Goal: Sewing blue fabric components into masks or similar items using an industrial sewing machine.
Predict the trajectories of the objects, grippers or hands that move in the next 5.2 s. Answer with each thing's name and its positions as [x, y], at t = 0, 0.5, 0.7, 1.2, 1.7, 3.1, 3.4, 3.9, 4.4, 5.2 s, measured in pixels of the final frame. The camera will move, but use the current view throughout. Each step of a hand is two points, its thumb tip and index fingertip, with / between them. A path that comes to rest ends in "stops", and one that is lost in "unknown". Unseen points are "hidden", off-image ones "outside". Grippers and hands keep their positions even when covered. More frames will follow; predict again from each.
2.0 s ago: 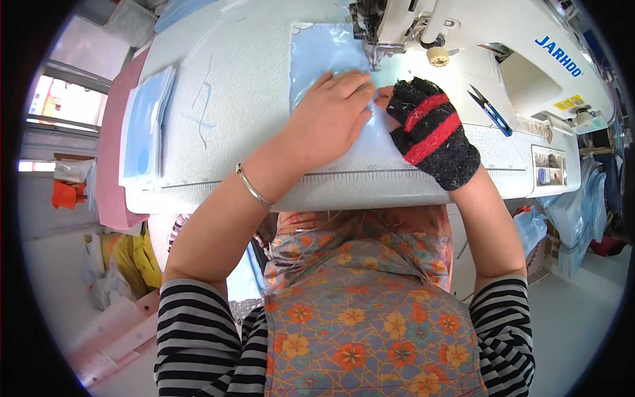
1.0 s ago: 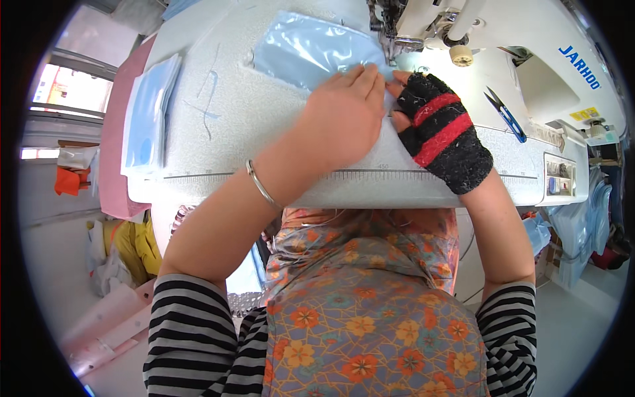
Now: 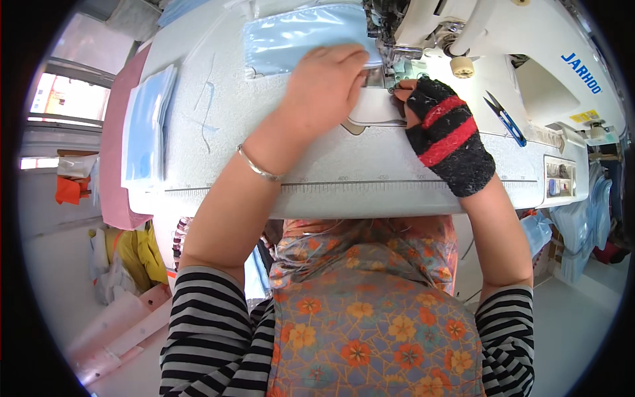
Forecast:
light blue plastic pouch: [310, 38] [292, 63] [176, 172] [246, 274] stops
light blue plastic pouch with circle print: [148, 124] [148, 124] [148, 124] [148, 124] [155, 115] [151, 120] [148, 122] [305, 144] [334, 163] [326, 162]
left hand: [355, 77]/[366, 60] [292, 103]/[302, 84] [192, 224]/[190, 193] [182, 227]/[172, 217] [159, 124]/[154, 129] [156, 134]/[153, 133] [155, 139]/[152, 128] [336, 168]/[346, 138] [369, 134]/[369, 118] [363, 91]/[365, 66]
right hand: [410, 106]/[399, 95] [411, 105]/[399, 93] [419, 98]/[407, 90] [439, 88]/[426, 78] [432, 96]/[420, 85] [426, 98]/[415, 90] [424, 97]/[413, 90] [423, 126]/[405, 112] [410, 165]/[404, 138] [376, 166]/[364, 143]

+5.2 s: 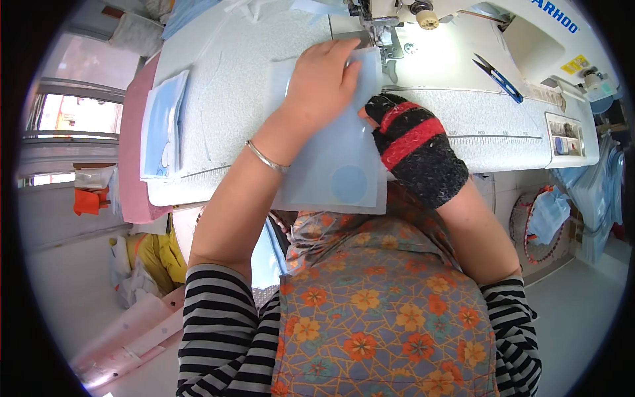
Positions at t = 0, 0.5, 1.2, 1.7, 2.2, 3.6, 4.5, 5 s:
light blue plastic pouch with circle print: [329, 134] [329, 136] [343, 128] [347, 123] [342, 82] [319, 95] [305, 63] [314, 42]
left hand: [357, 67]/[356, 44] [352, 61]/[345, 57] [381, 93]/[379, 63] [381, 87]/[377, 55] [374, 115]/[381, 88] [369, 93]/[372, 67] [357, 79]/[372, 64] [286, 54]/[294, 35]
right hand: [376, 132]/[363, 113] [373, 136]/[360, 117] [404, 79]/[391, 62] [412, 92]/[391, 82] [413, 98]/[387, 81] [407, 88]/[386, 69] [411, 96]/[383, 68] [409, 85]/[383, 64]

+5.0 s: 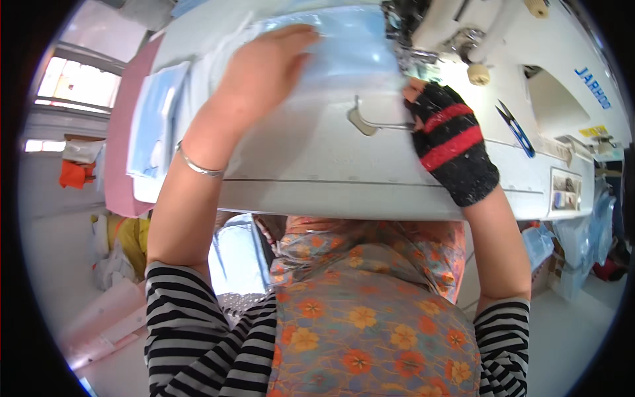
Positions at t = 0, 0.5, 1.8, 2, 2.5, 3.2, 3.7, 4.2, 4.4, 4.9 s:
light blue plastic pouch with circle print: [332, 55] [323, 50] [322, 63] [315, 64] [345, 132] [343, 140] [362, 141] [368, 122] [348, 115] [345, 111]
pale blue trimmed plastic strip: hidden hidden [252, 12] [252, 12] [252, 12] [252, 12] [252, 12] [252, 12] [254, 28] [259, 61]
left hand: [300, 64]/[312, 44] [205, 13]/[208, 11] [356, 93]/[380, 76] [360, 98]/[380, 82] [382, 118]/[388, 84] [351, 100]/[357, 68] [383, 139]/[388, 96] [382, 141]/[394, 107] [287, 92]/[289, 60] [255, 70]/[258, 66]
right hand: [424, 119]/[403, 93] [424, 112]/[407, 95] [421, 107]/[406, 95] [422, 104]/[411, 93] [419, 119]/[405, 101] [422, 128]/[404, 111] [421, 132]/[405, 112] [417, 126]/[411, 109] [393, 121]/[391, 110] [388, 118]/[388, 111]

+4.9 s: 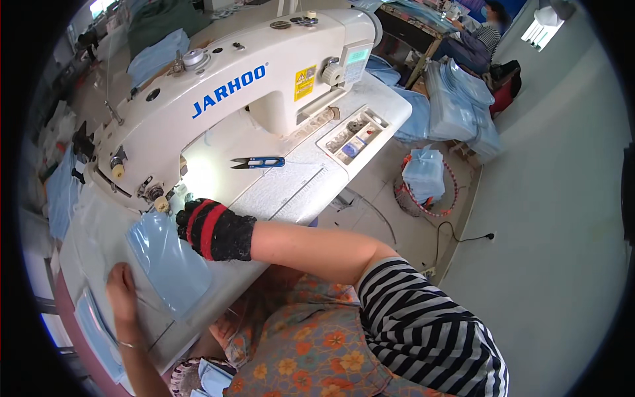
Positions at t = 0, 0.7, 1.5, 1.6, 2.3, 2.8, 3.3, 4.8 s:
light blue plastic pouch with circle print: [169, 260] [184, 258] [176, 244] [171, 242] [149, 221] [142, 236] [148, 244] hidden
pale blue trimmed plastic strip: [117, 263] [101, 239] [101, 239] [101, 239] [101, 239] [101, 239] [101, 239] hidden
left hand: [121, 268]/[121, 263] [168, 247]/[164, 233] [194, 254]/[181, 234] [189, 252]/[181, 234] [170, 239]/[168, 219] [192, 250]/[177, 230] [205, 255]/[187, 235] [91, 159]/[91, 154]
right hand: [193, 240]/[191, 236] [202, 232]/[192, 225] [210, 230]/[190, 230] [210, 231]/[190, 229] [200, 246]/[181, 225] [199, 229]/[184, 220] [204, 220]/[192, 222] [197, 226]/[188, 228]

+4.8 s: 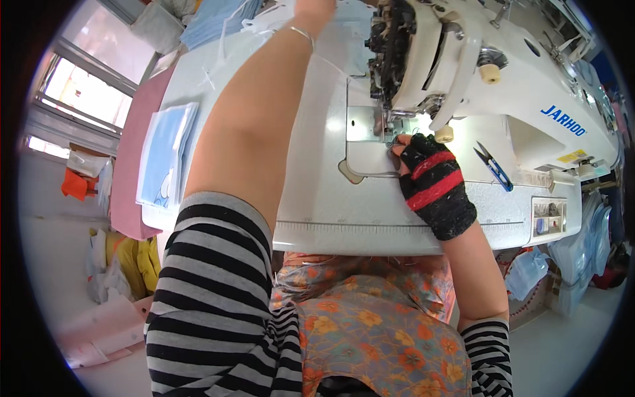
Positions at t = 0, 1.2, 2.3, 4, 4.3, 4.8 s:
light blue plastic pouch with cartoon print: [165, 155] [165, 155] [286, 163] [344, 195] [354, 185] [355, 188]
left hand: outside [215, 222]/[204, 210] [290, 162]/[300, 135] [385, 164]/[397, 145] [400, 159]/[407, 133] [392, 150]/[399, 127]
right hand: [415, 158]/[407, 151] [450, 145]/[441, 135] [436, 155]/[426, 145] [397, 189]/[390, 178] [424, 154]/[414, 137] [420, 184]/[406, 173]

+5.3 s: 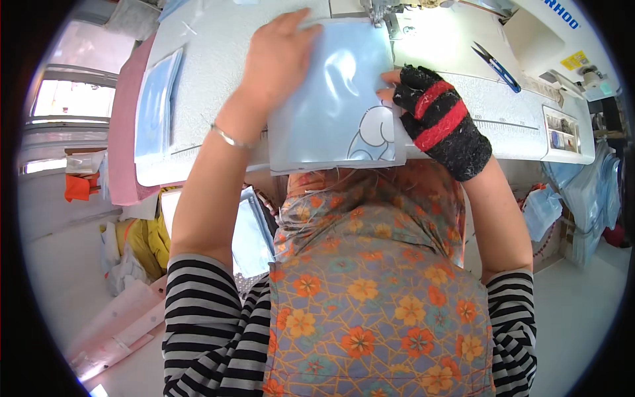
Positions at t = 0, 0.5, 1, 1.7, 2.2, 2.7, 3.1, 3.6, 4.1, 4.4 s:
light blue plastic pouch with cartoon print: [335, 94] [332, 84] [321, 43] [317, 13] [312, 7] [308, 38] [315, 79] [310, 62] [302, 35] [299, 32]
left hand: [315, 49]/[324, 34] [375, 142]/[385, 109] [363, 90]/[376, 73] [350, 53]/[366, 34] [350, 53]/[364, 34] [344, 55]/[345, 47] [374, 82]/[375, 49] [363, 69]/[372, 56] [353, 47]/[366, 35] [348, 37]/[361, 29]
right hand: [405, 104]/[382, 95] [409, 72]/[383, 60] [408, 77]/[382, 59] [405, 74]/[383, 50] [402, 76]/[383, 53] [403, 65]/[385, 45] [404, 75]/[385, 56] [407, 75]/[385, 56] [403, 70]/[382, 51] [401, 62]/[383, 45]

